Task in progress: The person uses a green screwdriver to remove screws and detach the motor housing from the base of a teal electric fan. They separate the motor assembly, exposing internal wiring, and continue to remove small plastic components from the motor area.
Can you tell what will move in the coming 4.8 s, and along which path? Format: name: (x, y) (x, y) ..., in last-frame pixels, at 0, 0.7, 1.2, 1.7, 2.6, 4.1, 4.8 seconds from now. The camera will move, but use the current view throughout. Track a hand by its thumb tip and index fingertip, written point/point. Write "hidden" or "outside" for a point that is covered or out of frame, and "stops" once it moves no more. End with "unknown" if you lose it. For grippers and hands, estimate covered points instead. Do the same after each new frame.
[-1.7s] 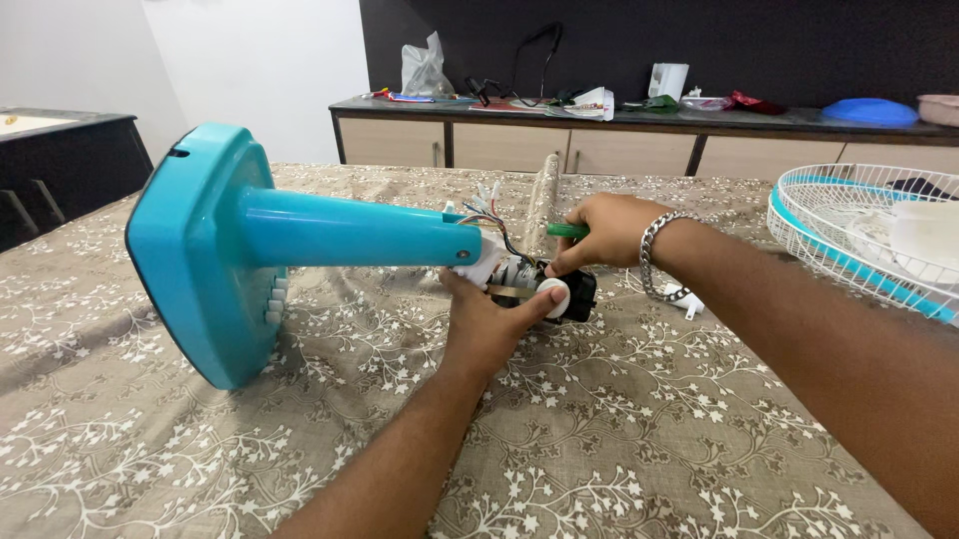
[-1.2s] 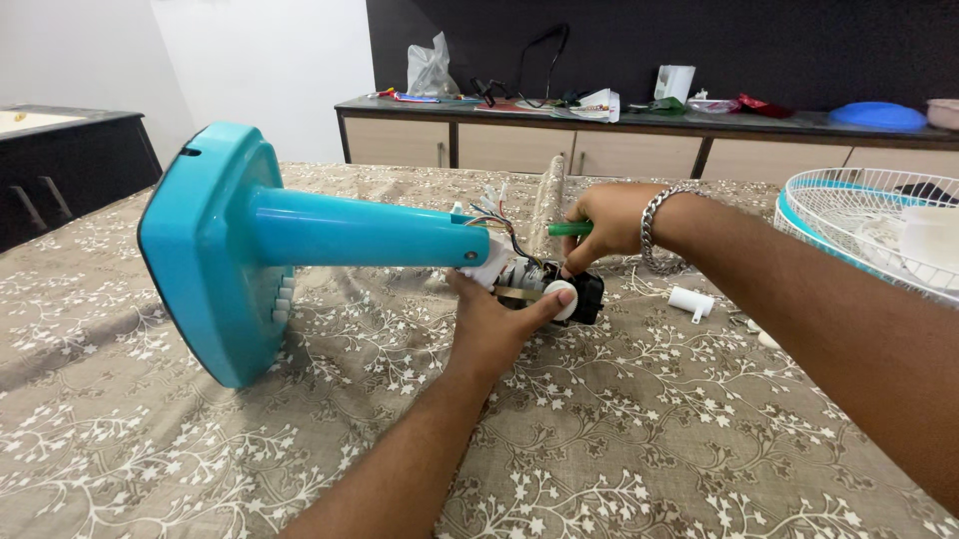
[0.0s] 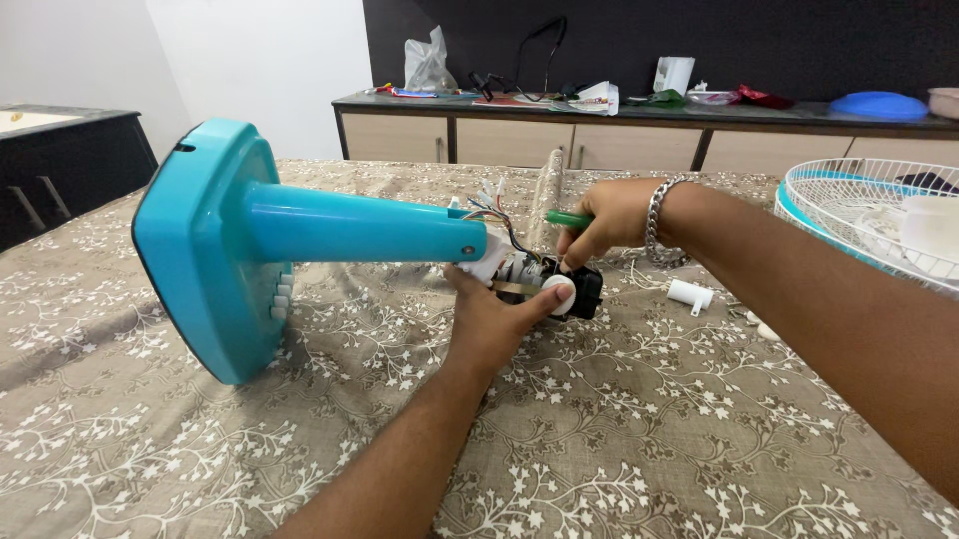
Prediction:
right hand: (568, 268)/(570, 258) (569, 271)/(571, 259) (569, 267)/(597, 263) (569, 272)/(587, 264) (572, 268)/(599, 260) (568, 272)/(575, 260) (580, 263)/(579, 250)

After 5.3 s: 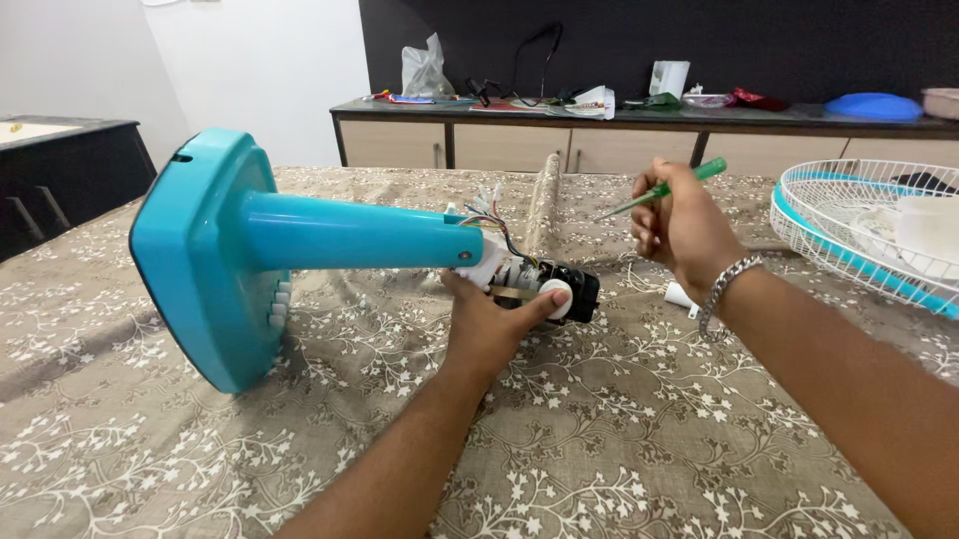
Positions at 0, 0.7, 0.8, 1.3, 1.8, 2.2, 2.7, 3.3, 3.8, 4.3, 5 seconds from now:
green screwdriver: (662, 190) (626, 287) (625, 284) (624, 281) (621, 270) (630, 270) (624, 275) (623, 275) (626, 270) (620, 271) (617, 276)
right hand: (650, 159)/(637, 199) (603, 280)/(617, 285) (601, 280)/(619, 284) (599, 278)/(615, 280) (597, 281)/(604, 267) (612, 273)/(632, 264) (607, 280)/(624, 270) (611, 281)/(628, 267) (618, 273)/(630, 242) (614, 282)/(629, 257) (611, 285)/(618, 275)

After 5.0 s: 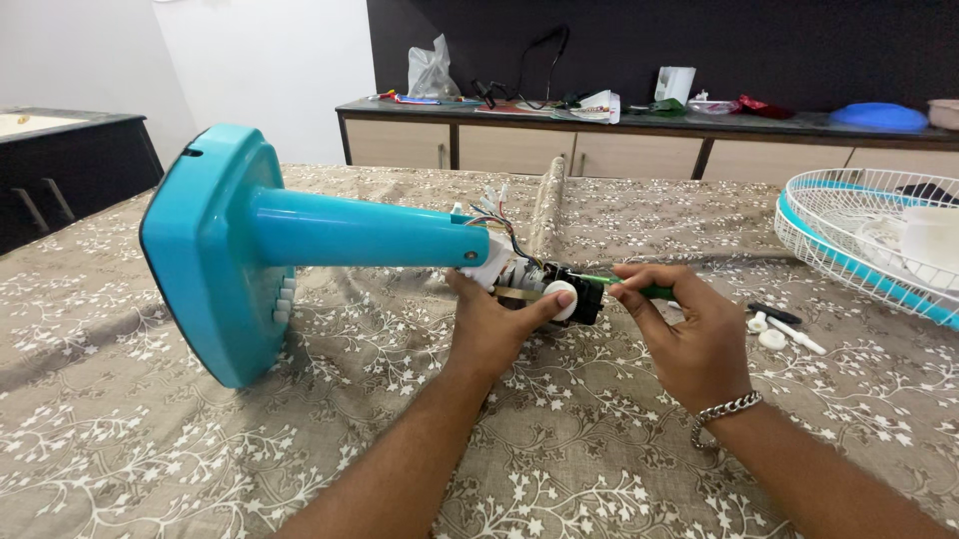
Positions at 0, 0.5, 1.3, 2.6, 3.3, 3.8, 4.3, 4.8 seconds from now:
green screwdriver: (626, 284) (628, 285) (629, 279) (586, 238) (608, 230) (703, 265) (696, 278) (634, 267)
right hand: (620, 293)/(627, 283) (623, 292)/(632, 281) (633, 285)/(630, 254) (567, 277)/(589, 270) (579, 255)/(611, 265) (677, 273)/(682, 298) (667, 298)/(667, 295) (621, 283)/(616, 273)

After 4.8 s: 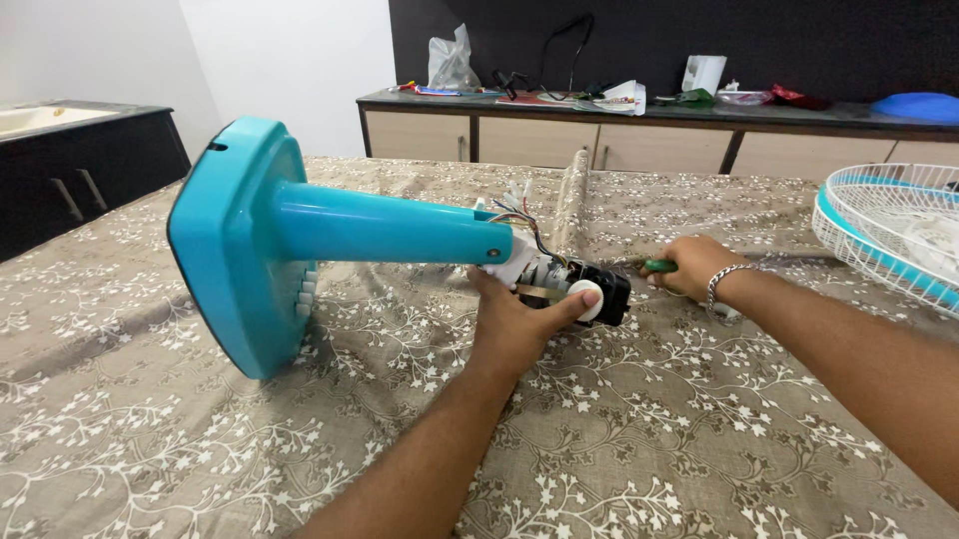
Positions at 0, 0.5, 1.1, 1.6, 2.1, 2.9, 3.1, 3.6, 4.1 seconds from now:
teal electric fan body with motor: (355, 228) (361, 226) (361, 225) (354, 227) (352, 224) (419, 204) (421, 211) (376, 220) (368, 230)
green screwdriver: (662, 265) (657, 254) (657, 252) (768, 319) (703, 222) (715, 227) (717, 228) (705, 221) (685, 296)
left hand: (591, 296)/(499, 250) (591, 294)/(499, 251) (591, 295)/(500, 251) (587, 297)/(493, 254) (586, 288)/(497, 250) (692, 286)/(584, 245) (695, 297)/(580, 252) (634, 279)/(531, 243) (577, 272)/(533, 265)
right hand: (649, 281)/(643, 271) (643, 278)/(653, 272) (640, 273)/(651, 271) (744, 340)/(742, 332) (696, 237)/(684, 231) (696, 238)/(690, 220) (703, 238)/(695, 220) (676, 217)/(660, 235) (626, 301)/(619, 275)

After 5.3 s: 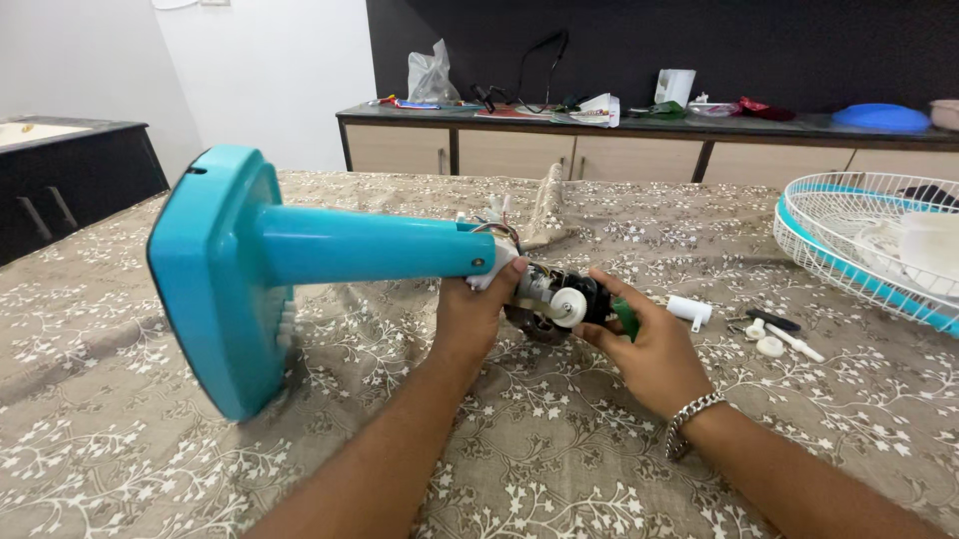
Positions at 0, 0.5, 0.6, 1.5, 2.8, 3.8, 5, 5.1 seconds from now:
teal electric fan body with motor: (345, 247) (356, 283) (359, 282) (362, 280) (356, 284) (339, 288) (346, 287) (350, 286)
green screwdriver: (628, 320) (612, 291) (616, 290) (659, 266) (533, 273) (525, 285) (546, 280) (549, 280)
left hand: (519, 263)/(502, 255) (518, 265)/(501, 256) (523, 268)/(501, 256) (545, 304)/(491, 286) (556, 276)/(542, 265) (547, 285)/(533, 280) (559, 270)/(565, 261) (559, 279)/(563, 247)
right hand: (576, 334)/(590, 271) (571, 302)/(573, 254) (576, 303)/(581, 252) (677, 248)/(656, 245) (587, 300)/(590, 227) (580, 317)/(586, 257) stops

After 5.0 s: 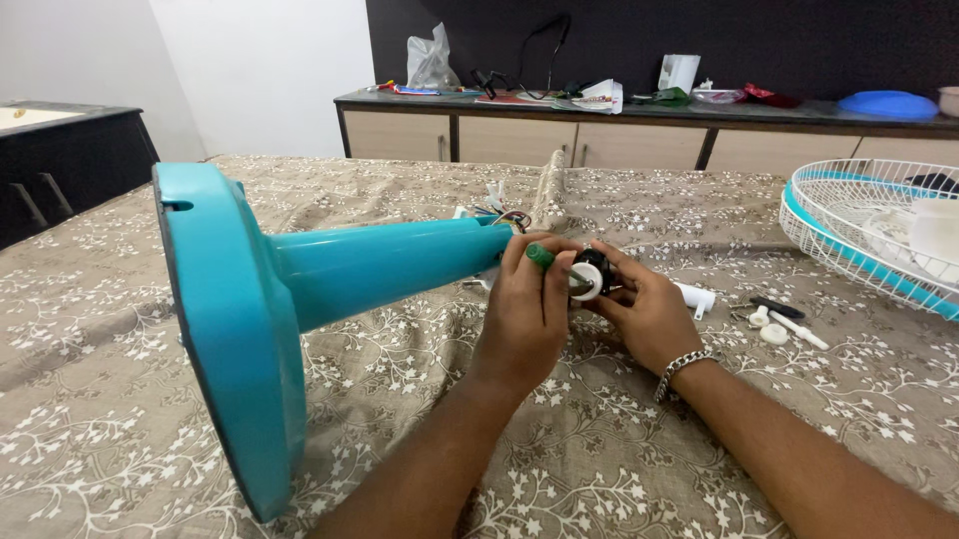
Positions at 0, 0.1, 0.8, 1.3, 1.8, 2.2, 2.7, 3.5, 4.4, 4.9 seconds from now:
green screwdriver: (551, 264) (554, 264) (557, 256) (564, 259) (570, 258) (565, 267) (551, 272) (575, 261) (573, 247) (574, 262)
left hand: (566, 253)/(571, 244) (566, 262)/(569, 230) (573, 257)/(575, 218) (568, 249)/(578, 210) (587, 263)/(596, 239) (557, 253)/(584, 219) (579, 282)/(565, 262) (589, 267)/(601, 226) (594, 251)/(591, 230) (570, 251)/(583, 197)

